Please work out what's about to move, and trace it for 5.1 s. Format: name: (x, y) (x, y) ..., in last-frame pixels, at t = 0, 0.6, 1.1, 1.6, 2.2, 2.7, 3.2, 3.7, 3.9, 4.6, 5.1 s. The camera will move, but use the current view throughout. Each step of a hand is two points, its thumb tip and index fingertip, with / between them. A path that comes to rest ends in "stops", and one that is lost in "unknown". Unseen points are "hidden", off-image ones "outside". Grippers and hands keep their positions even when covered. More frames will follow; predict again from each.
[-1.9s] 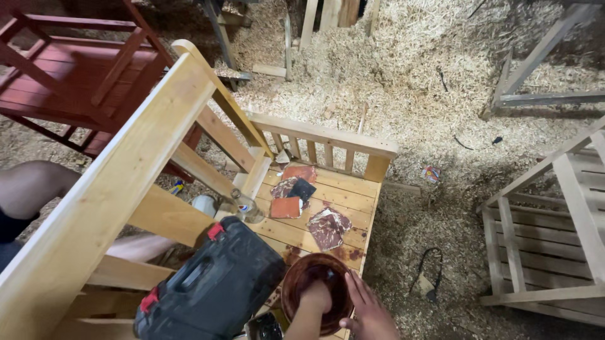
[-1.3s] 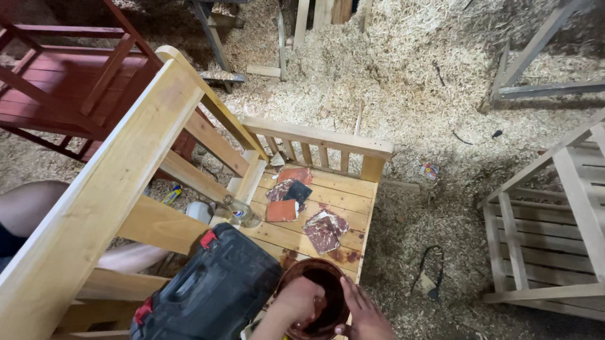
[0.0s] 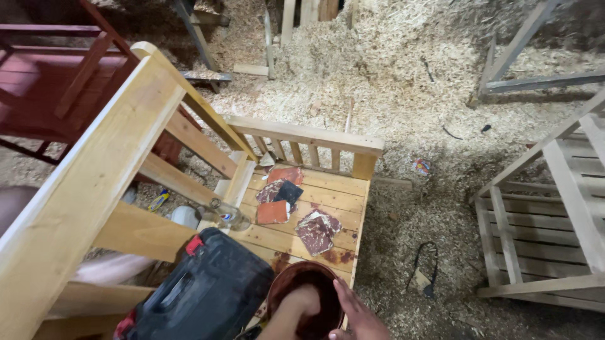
red-brown stained rag: hidden (318, 291) (315, 297) (311, 304) (312, 290) (315, 291) (314, 299) (309, 299) (307, 299) (302, 303) (296, 312)
left hand: (320, 318)/(317, 310) (314, 299)/(319, 296) (317, 302)/(316, 300) (310, 311)/(314, 303) (302, 278)/(298, 272) (288, 270)/(286, 258) (292, 273)/(296, 267) (291, 278)/(289, 272) (288, 276)/(292, 275) (288, 295)/(300, 286) (297, 292)/(310, 288)
right hand: (329, 330)/(339, 280) (331, 335)/(336, 278) (327, 334)/(338, 277) (342, 287)/(341, 283) (322, 280)/(309, 278) (329, 275)/(315, 272) (322, 277)/(302, 290) (322, 270)/(315, 274) (319, 276)/(321, 278) (295, 294)/(310, 292) (287, 311)/(296, 303)

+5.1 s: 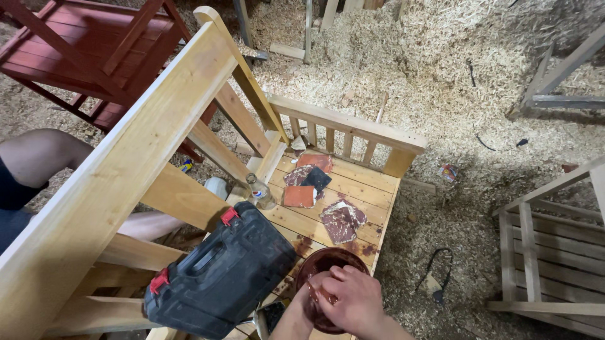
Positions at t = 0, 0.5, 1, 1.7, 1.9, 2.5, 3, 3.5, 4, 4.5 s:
red-brown stained rag: (321, 296) (335, 293) (342, 291) (330, 295) (339, 280) (361, 291) (358, 290) (355, 281) (329, 275) (326, 253)
left hand: (319, 277)/(332, 275) (308, 269)/(330, 267) (326, 276)/(330, 270) (344, 266)/(351, 278) (351, 269)/(357, 280) (374, 291)/(370, 292) (372, 277)/(367, 267) (363, 267)/(359, 257) (311, 232)/(309, 234) (292, 220)/(287, 221)
right hand: (319, 294)/(327, 287) (344, 270)/(351, 279) (358, 271)/(363, 279) (326, 301)/(335, 301) (326, 310)/(332, 306) outside (321, 333)/(312, 315) (307, 324)/(299, 318) (359, 299)/(366, 283) (513, 234)/(519, 230)

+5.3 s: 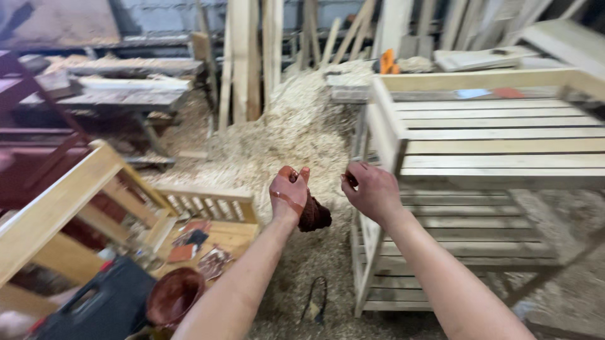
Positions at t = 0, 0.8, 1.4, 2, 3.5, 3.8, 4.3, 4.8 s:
red-brown stained rag: (313, 213) (430, 167) (441, 148) (437, 152) (460, 191) stops
unpainted slatted wooden shelf rack: (473, 189) (473, 189) (473, 189) (473, 189) (456, 186) (466, 181) (484, 195) (462, 186)
left hand: (308, 169)/(298, 182) (420, 123)/(417, 138) (440, 142)/(443, 124) (430, 139)/(419, 128) (372, 139)/(392, 114) (378, 145)/(392, 118) (400, 162)/(417, 130) (383, 171)/(393, 135)
right hand: (343, 179)/(352, 178) (416, 197)/(428, 171) (432, 169)/(443, 150) (431, 163)/(438, 142) (390, 176)/(400, 146) (393, 174)/(403, 144) (426, 207)/(434, 168) (423, 227)/(424, 181)

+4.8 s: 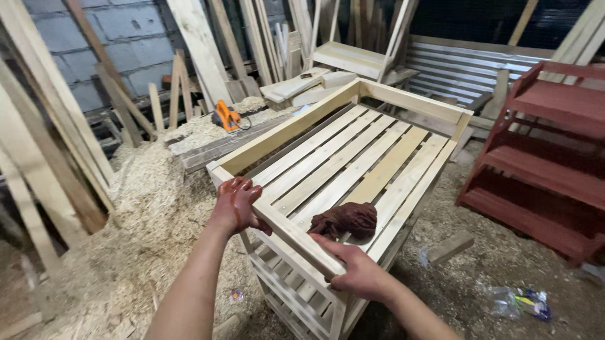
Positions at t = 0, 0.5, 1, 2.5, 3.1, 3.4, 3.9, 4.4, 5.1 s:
unpainted slatted wooden shelf rack: (340, 203) (327, 220) (299, 238) (270, 205) (310, 174) (318, 182) (308, 203) (324, 205) (318, 204)
left hand: (268, 236)/(258, 192) (280, 267)/(255, 219) (292, 289)/(249, 251) (281, 211)/(242, 205) (354, 163)/(323, 173) (354, 184)/(325, 195) (307, 226)/(263, 231) (282, 257)/(234, 259) (259, 275)/(246, 271)
right hand: (337, 284)/(311, 232) (366, 295)/(331, 250) (383, 281)/(342, 253) (359, 174)/(358, 180) (381, 123)/(378, 131) (384, 142)/(379, 147) (385, 153)/(381, 157) (402, 163)/(397, 168) (396, 200)/(395, 185)

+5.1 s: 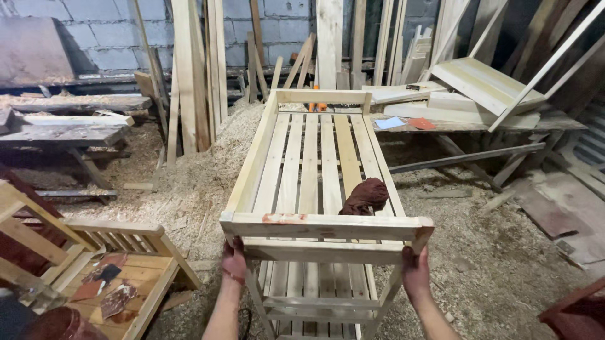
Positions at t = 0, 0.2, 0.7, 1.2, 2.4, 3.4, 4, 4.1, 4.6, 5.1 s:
red-brown stained rag: (365, 196) (365, 196) (365, 196) (365, 196) (384, 135) (356, 152) (330, 168) (328, 173) (298, 186) (292, 190)
unpainted slatted wooden shelf rack: (321, 208) (318, 211) (333, 245) (319, 235) (326, 180) (327, 163) stops
left hand: (236, 234)/(236, 227) (229, 234)/(229, 225) (243, 239)/(245, 227) (228, 232)/(233, 226) (247, 152)/(237, 166) (264, 122)/(241, 118) (308, 161)/(305, 134) (311, 176)/(318, 144) (307, 180)/(299, 164) (297, 181)/(285, 167)
right hand: (408, 249)/(421, 235) (402, 249)/(412, 236) (437, 270)/(443, 261) (420, 246)/(426, 238) (387, 136)/(397, 125) (357, 155)/(371, 133) (330, 167)/(343, 148) (325, 174)/(335, 153) (300, 181)/(311, 143) (304, 177)/(300, 163)

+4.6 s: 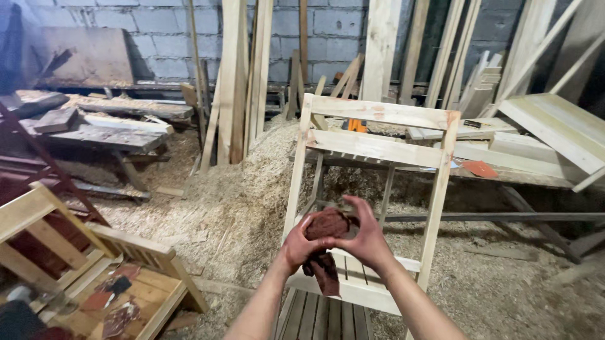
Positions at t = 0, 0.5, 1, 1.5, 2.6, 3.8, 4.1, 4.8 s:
red-brown stained rag: (325, 236) (318, 240) (320, 217) (338, 214) (393, 198) (429, 192) (435, 183) (436, 173)
unpainted slatted wooden shelf rack: (364, 222) (364, 222) (364, 222) (364, 222) (364, 222) (349, 197) stops
left hand: (334, 243)/(327, 216) (323, 240)/(311, 218) (302, 205)/(313, 207) (329, 242)/(330, 238) (389, 176)/(382, 178) (439, 156)/(425, 155) (439, 160)/(429, 159) (431, 174)/(426, 170)
right hand: (326, 245)/(345, 198) (331, 235)/(329, 216) (337, 243)/(338, 235) (373, 209)/(372, 208) (441, 196)/(445, 192) (433, 184)/(435, 169) (433, 185)/(439, 168) (433, 187)/(442, 169)

